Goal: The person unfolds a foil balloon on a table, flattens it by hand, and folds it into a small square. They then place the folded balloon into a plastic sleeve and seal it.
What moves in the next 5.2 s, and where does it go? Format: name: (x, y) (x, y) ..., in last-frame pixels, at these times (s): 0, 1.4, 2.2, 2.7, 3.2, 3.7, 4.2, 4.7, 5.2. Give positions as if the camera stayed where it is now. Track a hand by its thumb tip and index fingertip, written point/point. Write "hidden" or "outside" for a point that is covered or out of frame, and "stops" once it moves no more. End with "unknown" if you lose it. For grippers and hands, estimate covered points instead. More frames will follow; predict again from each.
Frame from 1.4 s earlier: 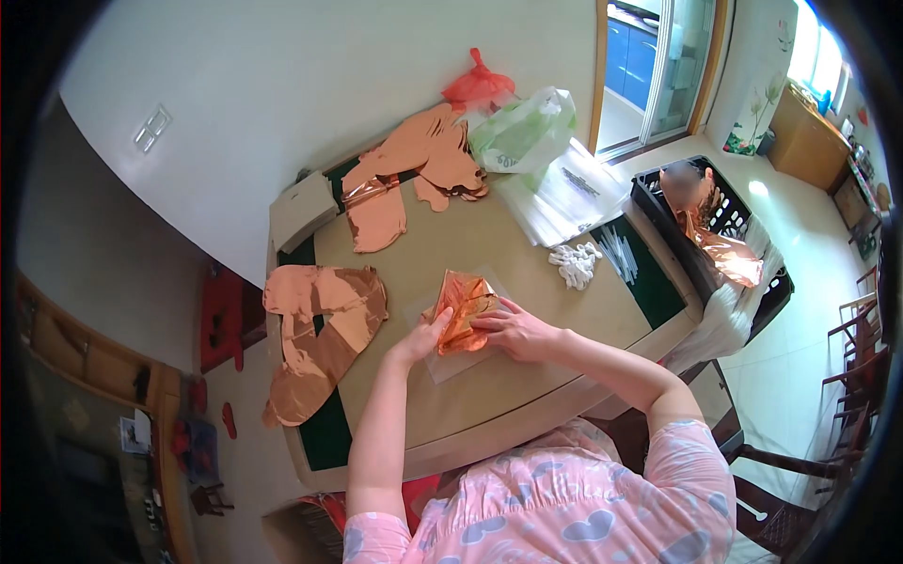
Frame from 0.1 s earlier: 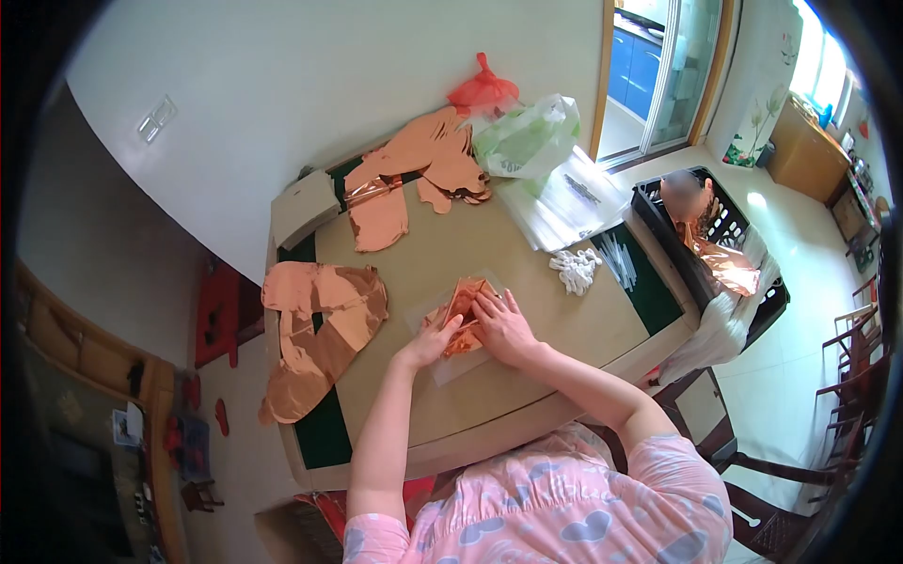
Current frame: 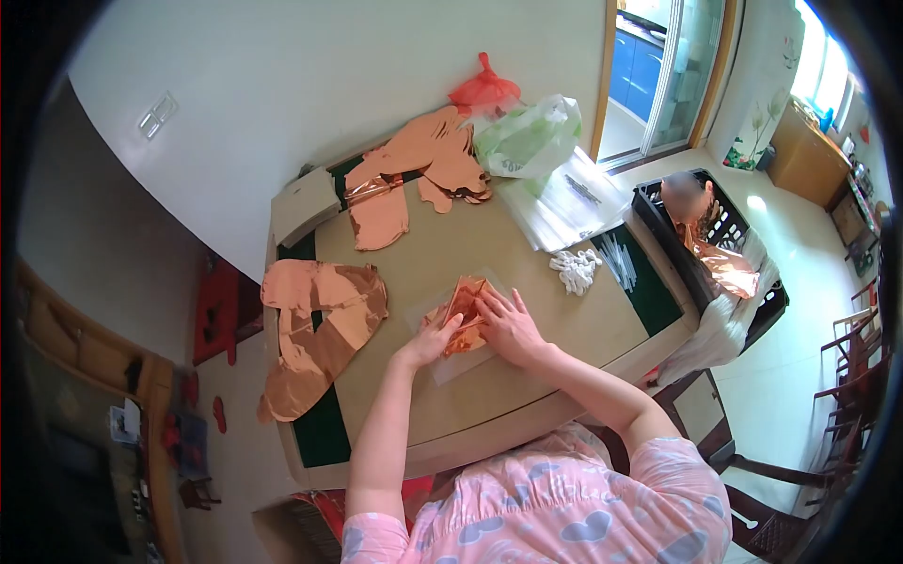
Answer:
left hand: (457, 316)/(456, 302) (457, 313)/(460, 308) (467, 321)/(462, 303) (482, 343)/(470, 311) (482, 344)/(463, 310) (463, 333)/(441, 306) (475, 324)/(462, 297) (487, 334)/(477, 301) (486, 334)/(475, 300)
right hand: (482, 327)/(481, 303) (483, 333)/(477, 321) (497, 346)/(489, 319) (523, 328)/(509, 316) (468, 318)/(460, 295) (471, 319)/(471, 289) (478, 318)/(476, 287) (510, 313)/(498, 286) (565, 214)/(566, 208)

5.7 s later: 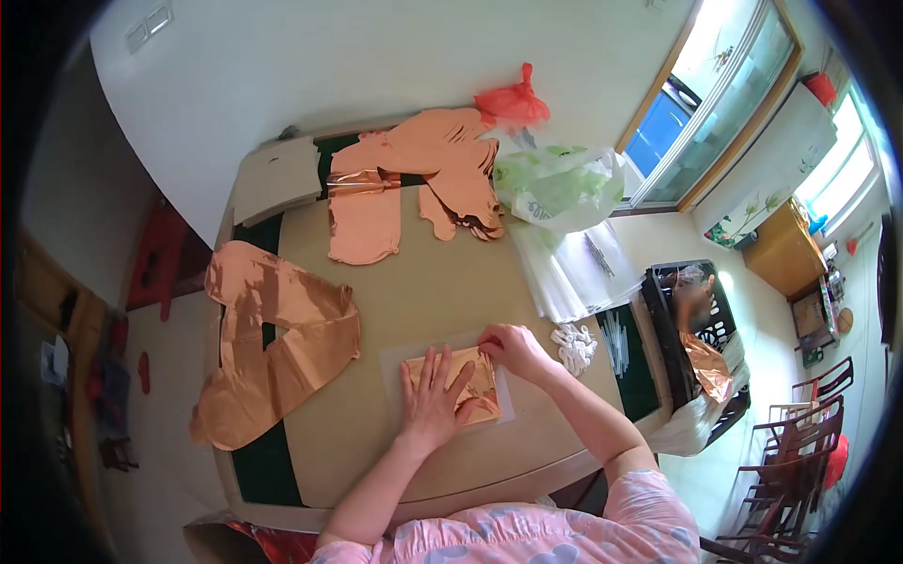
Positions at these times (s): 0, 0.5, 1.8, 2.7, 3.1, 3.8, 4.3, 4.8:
folded copper foil balloon: (451, 389) (452, 388) (451, 388) (494, 388) (528, 418) (532, 394) (475, 405) (472, 416)
cardboard backing card: (447, 388) (447, 388) (447, 388) (480, 386) (517, 419) (522, 394) (468, 407) (465, 420)
clear printed plastic sleeve: hidden (582, 269) (441, 282) (446, 282) (433, 332) (434, 328) (443, 338) (440, 353)
left hand: (476, 403)/(470, 366) (475, 403)/(471, 367) (476, 403)/(466, 363) (429, 320)/(433, 294) (425, 384)/(426, 372) (427, 361)/(426, 356) (437, 363)/(437, 356) (435, 393)/(435, 388)
right hand: (487, 346)/(484, 345) (561, 295)/(565, 290) (491, 327)/(498, 323) (529, 363)/(530, 373) (562, 393)/(560, 396) (568, 374)/(566, 367) (504, 381)/(521, 342) (513, 394)/(526, 360)

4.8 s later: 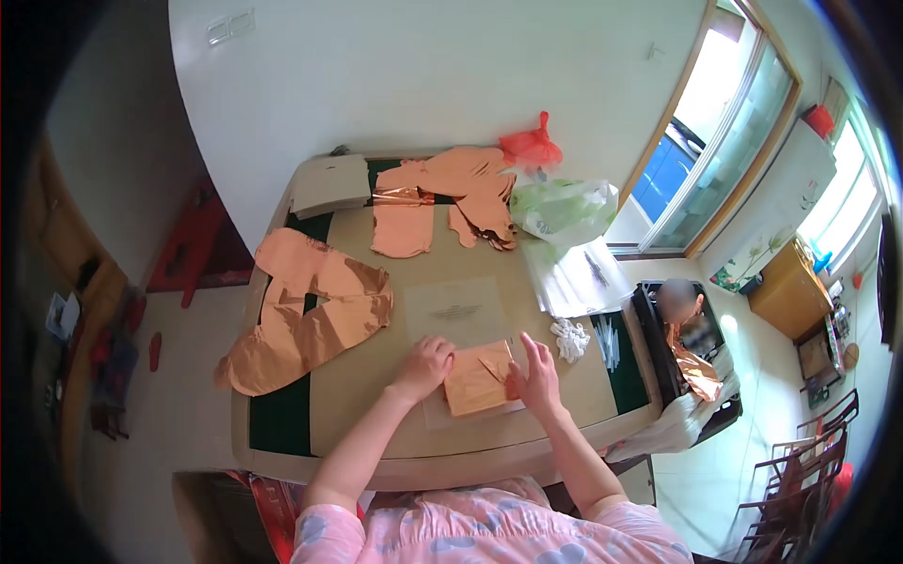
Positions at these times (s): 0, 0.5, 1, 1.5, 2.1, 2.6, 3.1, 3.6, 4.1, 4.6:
left hand: (450, 357)/(450, 353) (428, 405)/(437, 393) (429, 389)/(436, 372) (427, 393)/(436, 379) (448, 413)/(454, 394) (443, 388)/(440, 388) (438, 384)/(436, 387) (440, 387)/(441, 385) stops
right hand: (515, 361)/(527, 328) (459, 389)/(445, 370) stops

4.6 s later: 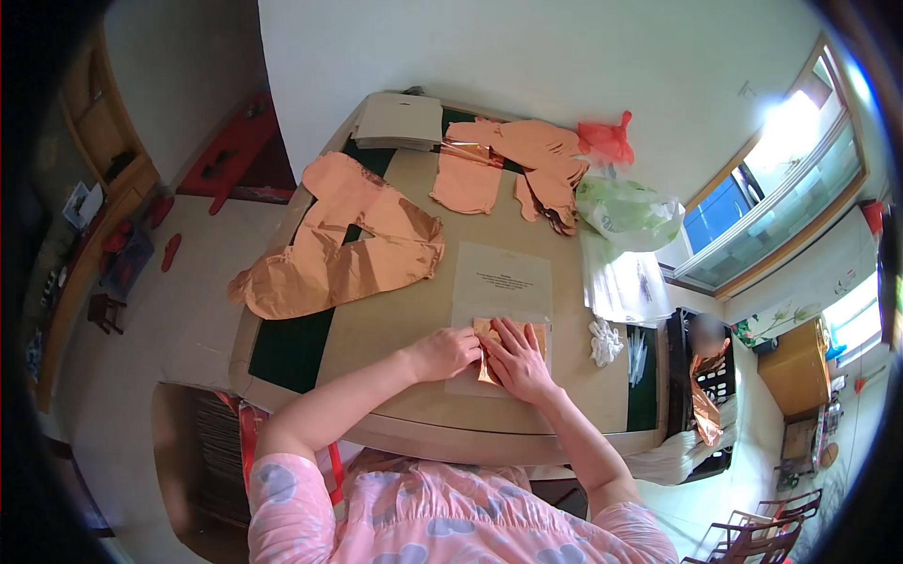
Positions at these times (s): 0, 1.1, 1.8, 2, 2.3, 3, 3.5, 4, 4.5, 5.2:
folded copper foil balloon: (509, 352) (510, 352) (509, 353) (510, 353) (510, 353) (509, 354) (513, 355) (515, 356) (517, 332) (511, 329)
cardboard backing card: (498, 355) (498, 355) (498, 355) (498, 355) (498, 355) (501, 356) (504, 357) (506, 355) (505, 328) (497, 321)
left hand: (467, 363)/(474, 354) (477, 351)/(475, 348) (476, 358)/(474, 353) (475, 369)/(476, 363) (473, 388)/(469, 381) (466, 388)/(474, 366) (470, 395)/(477, 367) (470, 381)/(476, 364) (463, 331)/(456, 313) (494, 321)/(497, 310)
right hand: (491, 361)/(483, 335) (493, 360)/(484, 336) (491, 360)/(482, 335) (491, 360)/(482, 334) (490, 362)/(483, 335) (488, 365)/(484, 336) (519, 425)/(512, 408) (524, 409)/(521, 386) (535, 376)/(528, 352) (526, 378)/(519, 355)

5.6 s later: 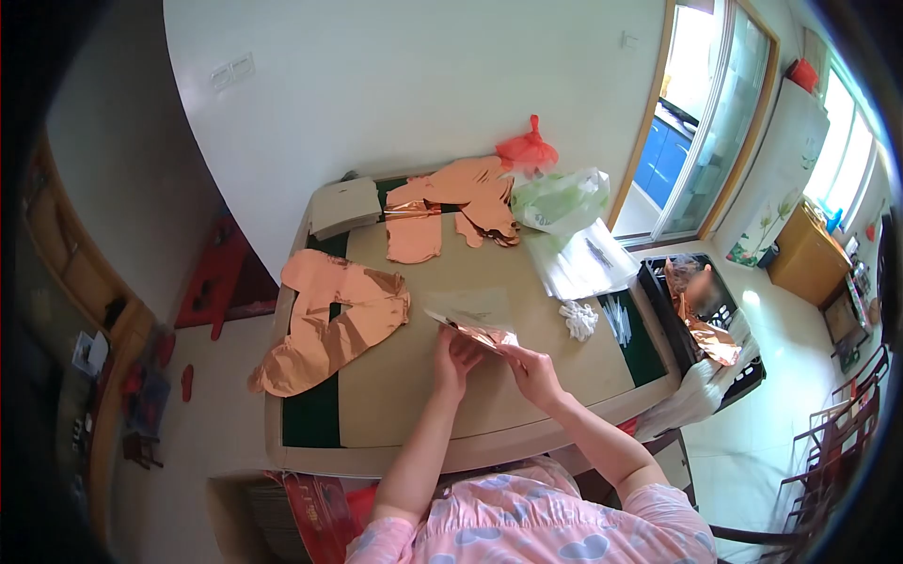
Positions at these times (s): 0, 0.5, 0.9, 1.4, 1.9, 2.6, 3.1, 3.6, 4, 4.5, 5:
clear printed plastic sleeve: (470, 312) (468, 313) (469, 320) (473, 337) (473, 340) (477, 338) (473, 342) (471, 338) (475, 338) (476, 335) (480, 333)
left hand: (443, 329)/(458, 325) (453, 331)/(453, 321) (483, 345)/(492, 340) (492, 365)/(497, 355) (499, 395)/(495, 389) (500, 405)/(493, 378) (502, 409)/(504, 390) (459, 387)/(448, 363) (458, 385)/(449, 359) (474, 369)/(480, 344) (484, 355)/(490, 335)
right hand: (510, 356)/(501, 345) (506, 359)/(496, 350) (502, 368)/(486, 351) (489, 368)/(494, 357) (492, 369)/(491, 364) (492, 371)/(490, 363) (586, 346)/(587, 347) (479, 364)/(474, 344) (498, 391)/(490, 379) (504, 382)/(497, 366) (499, 383)/(493, 371)

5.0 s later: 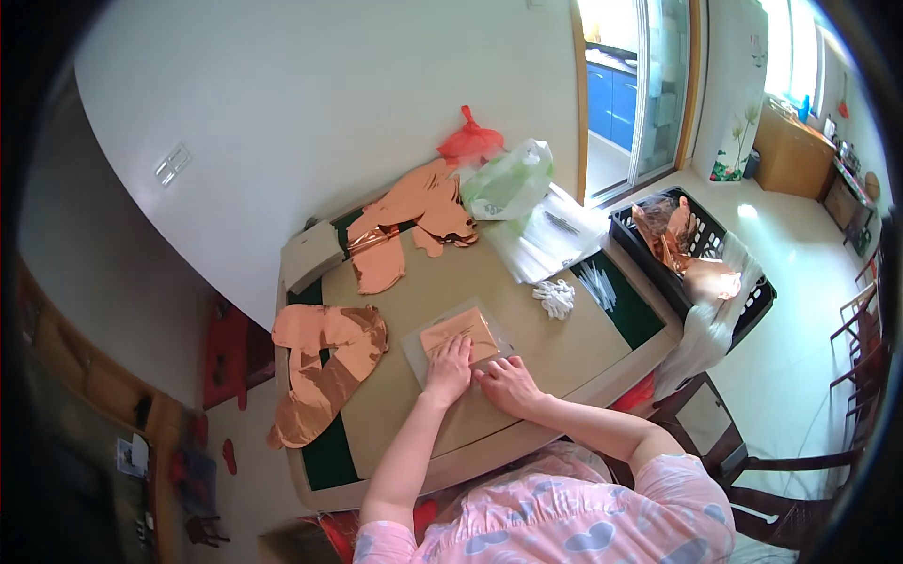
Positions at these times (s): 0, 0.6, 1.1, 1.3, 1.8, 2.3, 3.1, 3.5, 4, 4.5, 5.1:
small white ribbon bundle: hidden hidden (561, 315) (524, 335) hidden hidden hidden hidden hidden hidden hidden
thin translucent straw: hidden hidden hidden hidden hidden hidden hidden hidden (605, 292) (528, 364) (517, 357)
left hand: (466, 361)/(467, 340) (454, 341)/(463, 332) (455, 341)/(463, 333) (455, 341)/(463, 333) (457, 343)/(464, 332) (490, 373)/(474, 340) (436, 365)/(428, 347) (439, 367)/(430, 348) (469, 372)/(459, 347) unknown
right hand: (486, 385)/(477, 375) (513, 355)/(509, 345) (563, 318)/(565, 316) (540, 332)/(540, 328) (468, 386)/(462, 366) (568, 333)/(563, 328) (468, 394)/(455, 372) (476, 396)/(465, 380) (611, 300)/(618, 302) (548, 371)/(551, 368) (533, 369)/(538, 368)

